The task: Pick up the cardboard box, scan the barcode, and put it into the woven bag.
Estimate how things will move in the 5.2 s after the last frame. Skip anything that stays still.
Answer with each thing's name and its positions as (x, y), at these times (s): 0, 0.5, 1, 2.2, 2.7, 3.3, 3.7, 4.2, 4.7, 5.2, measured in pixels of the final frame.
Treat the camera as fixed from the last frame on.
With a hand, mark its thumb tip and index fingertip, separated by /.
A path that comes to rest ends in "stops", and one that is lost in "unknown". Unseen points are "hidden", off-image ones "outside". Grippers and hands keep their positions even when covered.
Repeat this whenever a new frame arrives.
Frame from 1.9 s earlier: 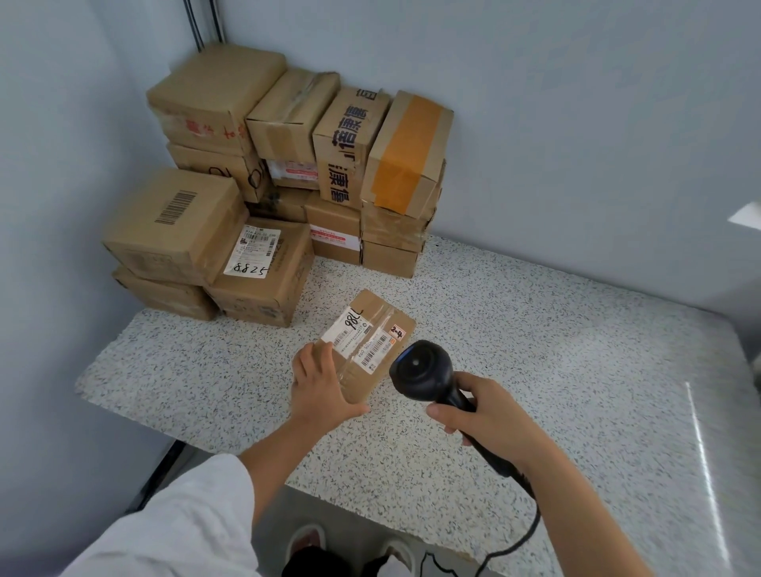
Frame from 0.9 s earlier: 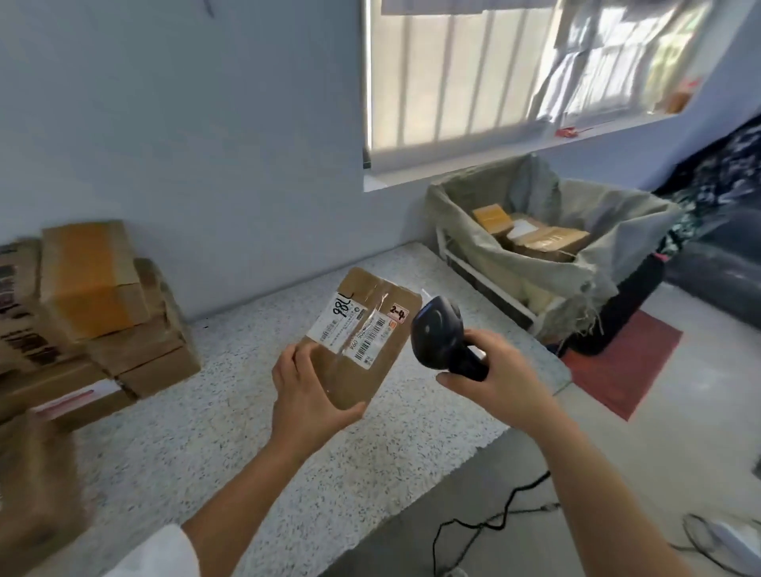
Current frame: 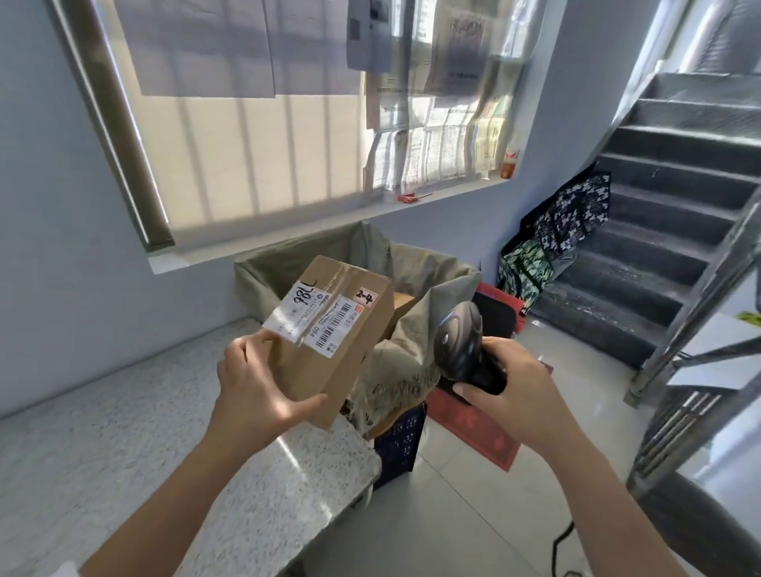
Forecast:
black handheld barcode scanner: (467, 351) (468, 265) (458, 259) (458, 252) (454, 256) (448, 258) (439, 263) (395, 291) (280, 428) outside
cardboard box marked 986: (327, 337) (371, 269) (376, 291) (420, 323) (406, 348) (407, 344) (391, 342) (391, 342) (391, 342) hidden
left hand: (335, 401)/(288, 343) (374, 285)/(346, 253) (394, 306)/(367, 272) (430, 325)/(409, 293) (411, 341)/(393, 317) (414, 344)/(400, 317) (409, 328)/(389, 316) (375, 356)/(337, 340) outside outside
right hand: (454, 388)/(463, 351) (459, 287)/(464, 264) (456, 277)/(454, 258) (459, 268)/(457, 253) (455, 270)/(453, 257) (449, 272)/(446, 258) (445, 278)/(437, 264) (407, 311)/(392, 293) (301, 464)/(275, 430) outside

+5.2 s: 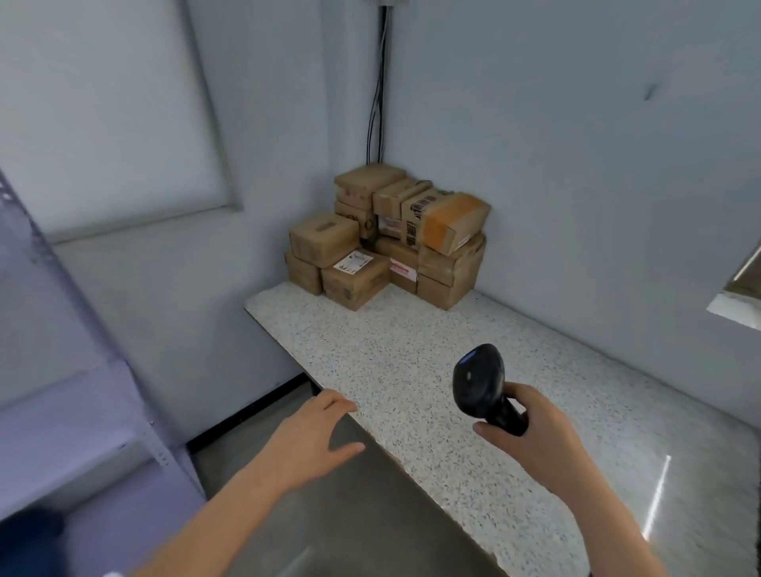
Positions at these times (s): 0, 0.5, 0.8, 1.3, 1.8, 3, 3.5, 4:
black handheld barcode scanner: (485, 389) (413, 282) (385, 265) (378, 246) (383, 250) (435, 292) (457, 304) (470, 314)
cardboard box marked 8825: (356, 277) (356, 277) (356, 277) (356, 277) (356, 274) (432, 349) (443, 355) (450, 366)
left hand: (367, 443)/(363, 398) (360, 314)/(349, 296) (350, 287)/(339, 271) (353, 269)/(335, 257) (354, 283)/(344, 263) (423, 367)/(417, 336) (436, 361)/(432, 340) (437, 359)/(436, 324)
right hand: (471, 421)/(486, 387) (402, 301)/(413, 282) (374, 280)/(385, 265) (367, 261)/(376, 247) (371, 262)/(383, 251) (421, 305)/(435, 293) (442, 315)/(456, 307) (453, 324)/(465, 320)

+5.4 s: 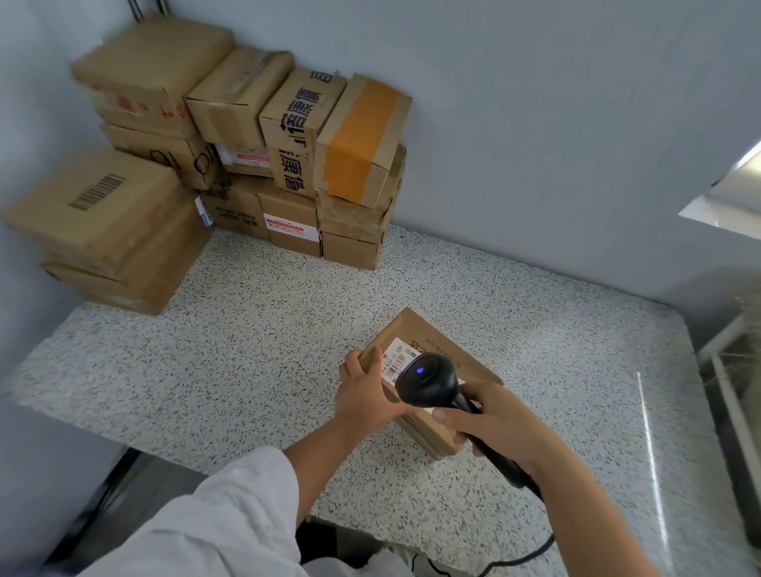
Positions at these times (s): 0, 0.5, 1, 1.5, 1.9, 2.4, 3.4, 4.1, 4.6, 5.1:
black handheld barcode scanner: (438, 390) (465, 385) (519, 386) (613, 437) outside outside hidden outside outside outside
cardboard box marked 8825: (426, 381) (432, 380) (439, 379) (465, 391) (538, 396) outside hidden outside outside outside
left hand: (417, 404)/(375, 341) (404, 404)/(397, 315) (374, 387)/(437, 324) (423, 423)/(433, 346) (492, 432)/(479, 348) outside/(724, 460) unknown
right hand: (429, 413)/(441, 418) (458, 410)/(461, 407) (503, 411)/(509, 391) (594, 461)/(603, 440) outside outside unknown

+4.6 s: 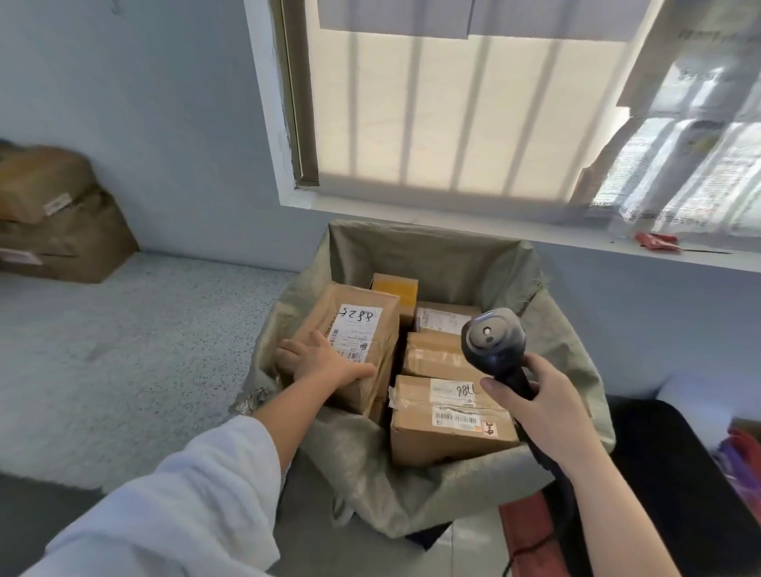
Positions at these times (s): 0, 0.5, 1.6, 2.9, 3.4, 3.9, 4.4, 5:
black handheld barcode scanner: (499, 352) (484, 335) (359, 362) outside outside outside outside outside
cardboard box marked 8825: (346, 345) (368, 344) (327, 369) hidden hidden hidden hidden hidden
left hand: (374, 367)/(308, 329) (386, 367)/(335, 337) (290, 399)/(284, 353) outside outside outside outside outside
right hand: (480, 379)/(496, 350) (467, 359)/(479, 338) (350, 396)/(362, 363) outside outside outside outside outside

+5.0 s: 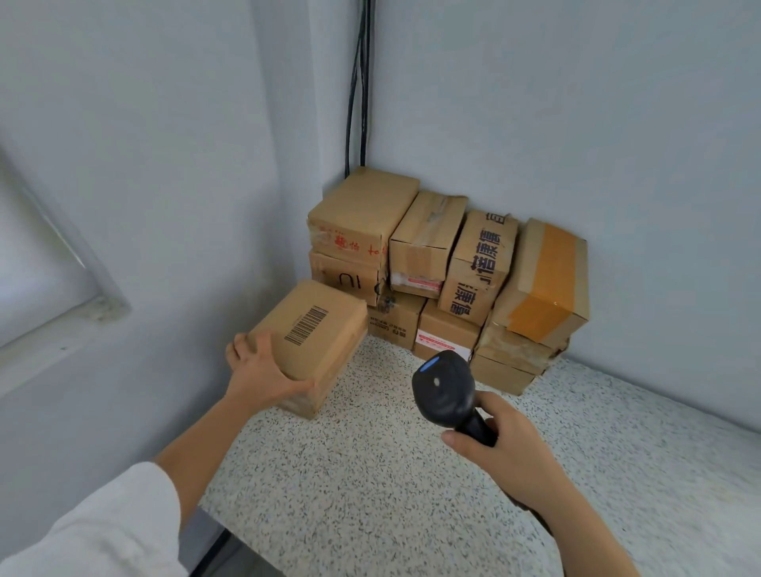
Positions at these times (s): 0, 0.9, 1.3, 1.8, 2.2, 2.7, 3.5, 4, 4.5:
black handheld barcode scanner: (451, 397) (700, 576) (710, 573) (694, 569) (670, 568) outside (621, 572) outside outside
cardboard box with printed barcode: (307, 338) (520, 514) (511, 482) (485, 462) (473, 459) (474, 490) (471, 487) (469, 474) (526, 505)
left hand: (314, 380)/(272, 331) outside/(481, 490) (490, 497)/(467, 464) (504, 504)/(461, 443) (470, 474)/(439, 427) (445, 490)/(435, 464) (442, 486)/(433, 462) (451, 498)/(423, 466) (529, 557)/(474, 490)
right hand: (435, 433)/(449, 403) outside outside outside outside outside outside outside outside

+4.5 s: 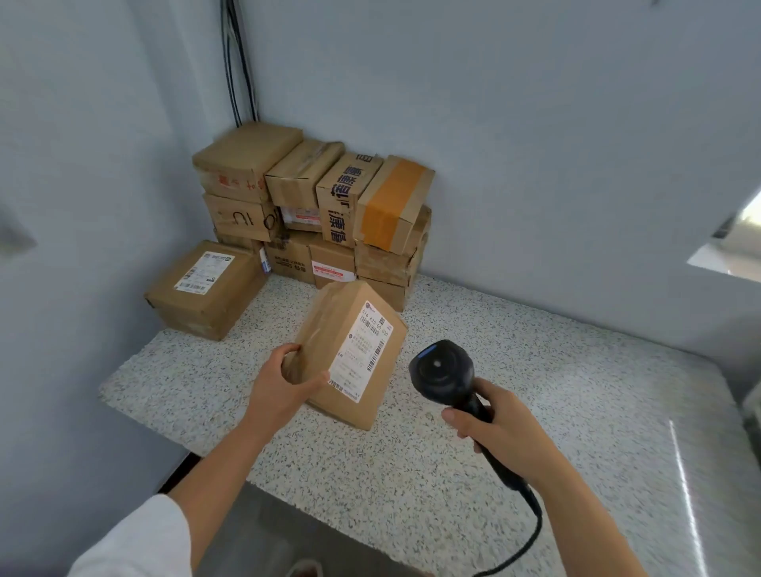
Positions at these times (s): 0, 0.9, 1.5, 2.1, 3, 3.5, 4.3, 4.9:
black handheld barcode scanner: (451, 382) outside hidden hidden outside outside outside outside
cardboard box with printed barcode: (347, 353) (581, 489) outside outside outside outside outside outside
left hand: (330, 374)/(302, 342) (538, 510)/(524, 414) outside outside outside outside outside outside
right hand: (439, 411)/(447, 399) outside unknown

